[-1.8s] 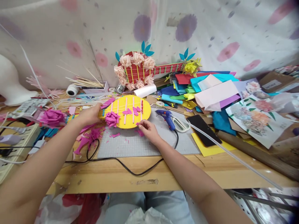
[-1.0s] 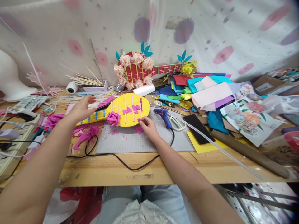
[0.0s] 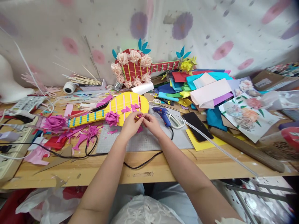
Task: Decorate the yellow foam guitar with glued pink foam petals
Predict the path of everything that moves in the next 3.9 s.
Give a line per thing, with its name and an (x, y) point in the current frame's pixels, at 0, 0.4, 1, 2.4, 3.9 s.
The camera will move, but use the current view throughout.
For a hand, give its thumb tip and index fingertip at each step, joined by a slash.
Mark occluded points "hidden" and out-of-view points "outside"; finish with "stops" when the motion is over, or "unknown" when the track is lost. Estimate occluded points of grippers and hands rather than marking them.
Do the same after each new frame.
white-handled scissors: (173, 119) (173, 119) (173, 119) (182, 137) (138, 127)
small pink foam petal: (141, 116) (139, 118) (131, 117) (136, 122) (131, 124)
left hand: (142, 118)/(143, 115) (139, 120)/(139, 118) (134, 116)/(131, 115) (136, 122)/(135, 120) (130, 123)/(127, 121)
right hand: (140, 118)/(141, 119) (139, 120)/(139, 122) (153, 125)/(155, 127) (174, 141)/(180, 136) (137, 132)/(144, 127)

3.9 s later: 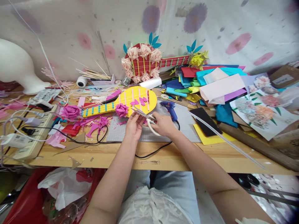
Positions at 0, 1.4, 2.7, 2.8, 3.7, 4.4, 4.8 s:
white-handled scissors: (147, 118) (180, 111) (184, 114) stops
left hand: (139, 114)/(137, 112) (142, 114)/(142, 113) (142, 114)/(144, 114) (142, 114)/(143, 113) (143, 115)/(140, 115) (143, 114)/(138, 114) (138, 114)/(134, 113)
right hand: (146, 123)/(152, 119) (180, 113)/(184, 109) (145, 114)/(145, 114) (145, 114)/(144, 114) (143, 114)/(142, 115) (144, 111)/(146, 113) (159, 119)/(162, 118)

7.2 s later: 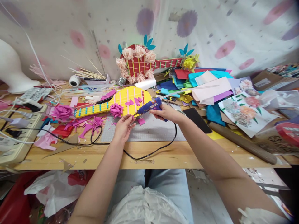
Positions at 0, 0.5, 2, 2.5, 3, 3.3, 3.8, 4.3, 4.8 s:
blue hot glue gun: (152, 106) (152, 105) (162, 105) stops
small pink foam petal: (134, 116) (133, 116) (126, 109) (132, 112) (132, 110) (133, 111) stops
left hand: (132, 117)/(130, 115) (132, 117)/(130, 115) (126, 110)/(120, 100) (131, 112)/(137, 106) (132, 112)/(137, 105) (132, 112)/(136, 107) (132, 111)/(135, 106) (132, 112)/(136, 107) (116, 102)/(117, 96)
right hand: (149, 111)/(156, 117) (149, 110)/(156, 116) (158, 108)/(162, 107) (151, 114)/(153, 116) (146, 113)/(147, 109) stops

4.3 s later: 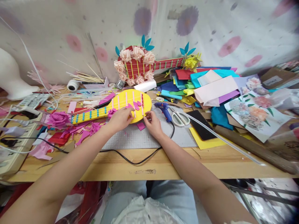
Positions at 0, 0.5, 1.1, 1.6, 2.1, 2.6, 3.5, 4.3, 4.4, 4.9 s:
pink foam petal: (130, 106) (130, 106) (130, 106) (130, 106) (130, 106) (130, 106) (130, 106) (134, 104) (134, 103) (137, 102)
left hand: (131, 117)/(135, 112) (114, 107)/(115, 101) (130, 119)/(134, 115) (132, 116)/(136, 112) (132, 118)/(136, 115) (119, 109)/(119, 104) (120, 103)/(122, 102) (137, 103)/(136, 101) (138, 100)/(138, 99) (140, 101)/(138, 103)
right hand: (144, 117)/(145, 115) (146, 117)/(146, 114) (147, 117)/(148, 114) (146, 117)/(148, 114) (144, 118)/(147, 114) (148, 117)/(149, 113) (152, 117)/(151, 116) (150, 117)/(152, 119) stops

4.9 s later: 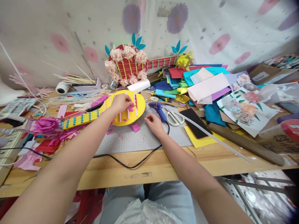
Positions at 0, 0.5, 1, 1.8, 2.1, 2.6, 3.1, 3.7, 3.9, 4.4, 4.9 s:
pink foam petal: (130, 103) (129, 105) (128, 101) (129, 108) (128, 110) (123, 111) (121, 111) (125, 113) (123, 111) (123, 113) (124, 114)
left hand: (133, 103)/(131, 104) (130, 104)/(130, 106) (129, 101)/(129, 102) (131, 109)/(124, 109) (132, 111)/(125, 110) (126, 113)/(121, 110) (122, 114)/(119, 111) (126, 115)/(124, 111) (125, 110)/(124, 113) (126, 117)/(121, 111) (127, 118)/(121, 112)
right hand: (145, 118)/(146, 120) (145, 119)/(146, 121) (144, 120)/(146, 121) (129, 111)/(134, 107) (130, 112)/(135, 106) (132, 110)/(132, 106) (133, 111)/(132, 109) (128, 116)/(127, 111) (131, 114)/(128, 113) (149, 117)/(152, 122) (154, 111)/(158, 112)

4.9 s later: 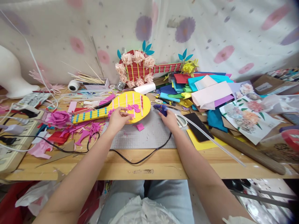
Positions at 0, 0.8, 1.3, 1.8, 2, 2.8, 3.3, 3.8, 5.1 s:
blue hot glue gun: (162, 110) (157, 112) (156, 112) (155, 112) (155, 113) (156, 112) (155, 113) (171, 107) (163, 112)
left hand: (134, 116)/(128, 110) (136, 114)/(132, 109) (135, 115)/(131, 110) (135, 115)/(131, 109) (135, 115)/(130, 109) (135, 115)/(131, 109) (135, 115)/(131, 109) (134, 113)/(129, 107) (131, 113)/(135, 107)
right hand: (159, 112)/(162, 113) (153, 115)/(155, 120) (153, 115)/(154, 119) (152, 116)/(154, 121) (152, 116)/(155, 121) (152, 116)/(154, 120) (151, 117)/(155, 122) (166, 108)/(165, 114) (134, 114)/(132, 114)

